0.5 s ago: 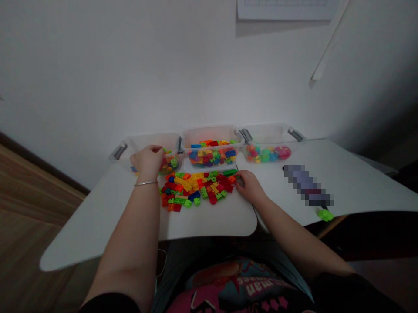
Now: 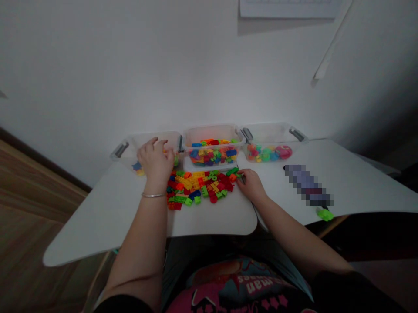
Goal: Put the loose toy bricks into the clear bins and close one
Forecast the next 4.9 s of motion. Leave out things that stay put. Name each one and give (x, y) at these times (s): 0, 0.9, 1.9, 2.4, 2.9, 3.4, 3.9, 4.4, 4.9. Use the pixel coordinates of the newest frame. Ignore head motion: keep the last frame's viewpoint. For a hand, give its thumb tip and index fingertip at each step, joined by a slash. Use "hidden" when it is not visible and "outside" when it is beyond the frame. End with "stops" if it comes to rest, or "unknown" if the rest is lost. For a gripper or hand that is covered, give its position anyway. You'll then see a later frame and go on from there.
small lime green brick: hidden hidden (191, 160) (148, 140) hidden hidden hidden hidden hidden
left hand: (171, 150)/(169, 143) (227, 187)/(228, 180) (191, 162)/(189, 158) (149, 141)/(145, 139) (158, 147)/(151, 137) (213, 179)/(217, 172) (214, 183)/(220, 177) (217, 182)/(218, 177) (203, 168)/(203, 161)
right hand: (238, 179)/(237, 174) (231, 186)/(227, 183) (233, 181)/(231, 172) stops

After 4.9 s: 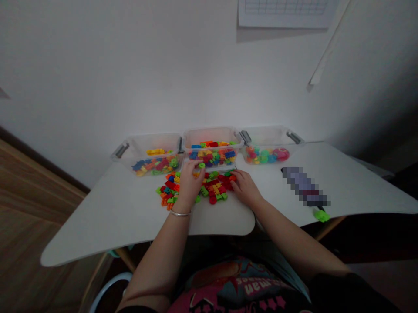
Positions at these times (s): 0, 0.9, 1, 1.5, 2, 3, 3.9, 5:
small lime green brick: (202, 165) (154, 150) (153, 149) hidden hidden hidden hidden hidden
left hand: (202, 169)/(202, 162) (158, 150)/(155, 148) (157, 150)/(153, 146) (199, 164)/(201, 157) (222, 185)/(223, 177) (203, 170)/(206, 166) (151, 148)/(149, 147) (219, 202)/(217, 197)

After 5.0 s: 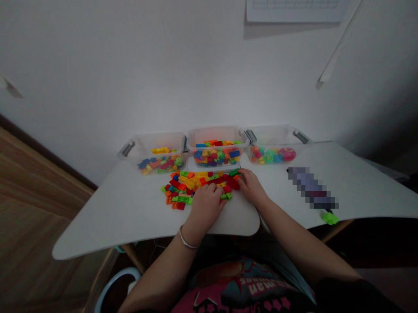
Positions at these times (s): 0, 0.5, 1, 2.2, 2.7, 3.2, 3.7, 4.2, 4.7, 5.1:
orange brick: hidden hidden hidden hidden hidden hidden (245, 180) (249, 161) (238, 132) hidden
left hand: (224, 201)/(221, 197) (217, 202)/(217, 201) (201, 184)/(202, 178) (163, 147)/(163, 147) (188, 157)/(189, 153) (232, 201)/(234, 187) (229, 201)/(233, 187) stops
right hand: (238, 179)/(236, 172) (238, 179)/(236, 172) (238, 179)/(236, 172) (238, 180)/(236, 173) (245, 183)/(238, 171) (241, 185)/(235, 176) (245, 182)/(244, 178) (246, 164)/(250, 159) (236, 136)/(239, 132) (237, 136)/(237, 132)

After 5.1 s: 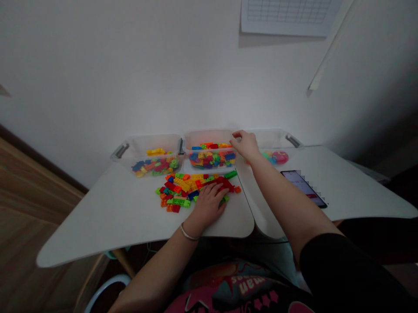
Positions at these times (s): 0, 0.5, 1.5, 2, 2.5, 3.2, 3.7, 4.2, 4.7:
long red brick: (228, 184) (228, 184) (228, 183) (225, 189) (150, 143) hidden hidden hidden hidden
left hand: (224, 203)/(228, 190) (224, 203)/(228, 190) (221, 195)/(220, 178) (220, 194)/(223, 188) (150, 154)/(143, 148) (152, 150)/(155, 151) (187, 181)/(184, 174) (190, 191)/(189, 183) (193, 189)/(188, 172)
right hand: (232, 140)/(233, 136) (232, 185)/(231, 179) (234, 186)/(233, 183) (234, 186)/(231, 181) (235, 183)/(231, 183) (234, 185)/(230, 184) (237, 186)/(233, 182) (234, 189)/(230, 186) (233, 189)/(229, 186)

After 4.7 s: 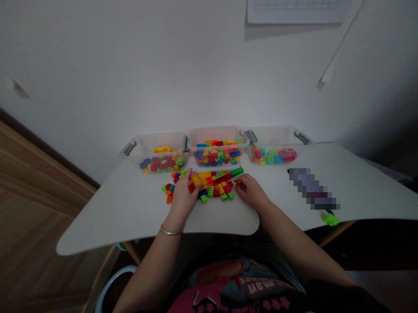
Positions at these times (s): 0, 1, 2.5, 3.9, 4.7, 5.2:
yellow brick: (195, 178) (201, 140) hidden hidden hidden hidden
small red-orange brick: (238, 184) (237, 184) (241, 180) (232, 132) hidden hidden
left hand: (198, 185)/(192, 169) (203, 142)/(200, 138) (220, 195)/(221, 179) (220, 192)/(220, 180) stops
right hand: (238, 186)/(234, 183) (238, 187)/(233, 185) (240, 184)/(237, 178) (230, 135)/(229, 133) (238, 184)/(235, 172) (241, 180)/(239, 177)

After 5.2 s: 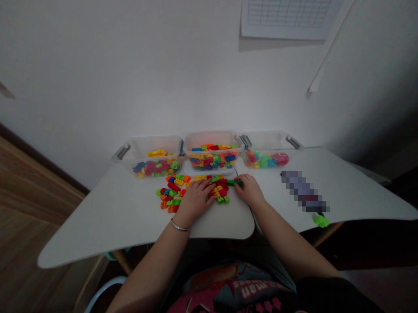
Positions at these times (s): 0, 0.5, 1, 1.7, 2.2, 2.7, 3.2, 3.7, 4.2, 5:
long dark green brick: (234, 183) (234, 185) (237, 141) (229, 145) stops
small red brick: hidden hidden (220, 177) (220, 177) (225, 178) (229, 179) (234, 180) (235, 167) (230, 136) hidden
right hand: (237, 184)/(234, 181) (239, 188)/(237, 185) (240, 146)/(245, 144) (227, 141)/(227, 137) (232, 173)/(229, 169) (229, 184)/(221, 182) (233, 183)/(231, 179) (236, 171)/(235, 165) (230, 138)/(231, 134) (229, 163)/(226, 161)

